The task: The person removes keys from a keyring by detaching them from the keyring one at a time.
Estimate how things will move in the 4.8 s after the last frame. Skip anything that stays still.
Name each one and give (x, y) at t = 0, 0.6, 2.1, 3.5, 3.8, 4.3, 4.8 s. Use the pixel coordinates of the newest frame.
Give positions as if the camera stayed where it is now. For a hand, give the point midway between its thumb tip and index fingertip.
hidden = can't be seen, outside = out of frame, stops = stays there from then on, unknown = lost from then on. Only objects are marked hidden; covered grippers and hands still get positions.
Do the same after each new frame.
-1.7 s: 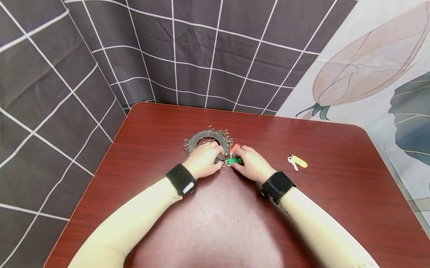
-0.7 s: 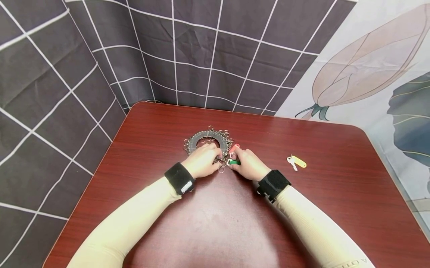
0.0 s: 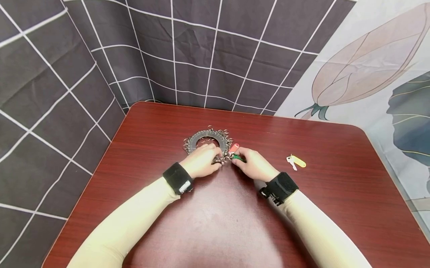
left hand: (224, 162) (222, 156) (222, 152) stops
right hand: (236, 161) (232, 155) (228, 156) (228, 155) (228, 154) stops

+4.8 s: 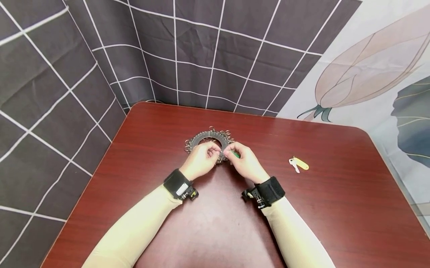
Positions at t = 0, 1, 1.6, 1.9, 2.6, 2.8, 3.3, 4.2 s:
left hand: (222, 152) (224, 151) (225, 153) (225, 155) (223, 154) (225, 155) (225, 161) (226, 158)
right hand: (228, 153) (230, 152) (231, 151) (230, 150) (229, 159) (230, 162) (232, 157) (232, 156)

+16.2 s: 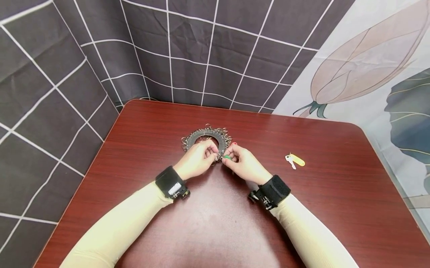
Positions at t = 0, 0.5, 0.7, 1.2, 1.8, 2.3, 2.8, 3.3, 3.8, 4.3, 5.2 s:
green key tag: (227, 157) (230, 154) (230, 154) (227, 158) (229, 165) (231, 171) (232, 170) (243, 162) (299, 160) (311, 162) (311, 164)
right hand: (227, 161) (228, 156) (229, 156) (227, 162) (228, 155) (227, 162) (229, 160) (243, 153) (299, 151) (312, 155) (314, 157)

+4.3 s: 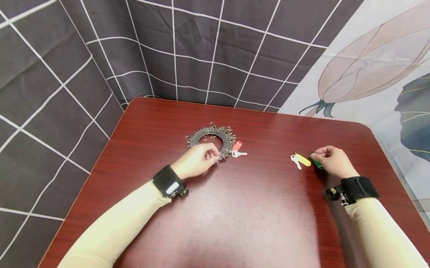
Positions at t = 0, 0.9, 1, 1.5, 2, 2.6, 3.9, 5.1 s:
left hand: (219, 158) (219, 159) (220, 159) (219, 158) (225, 151) (234, 154) (231, 157) (234, 153)
right hand: (319, 155) (320, 157) (321, 157) (319, 152) (264, 151) (237, 152) (243, 155) (239, 151)

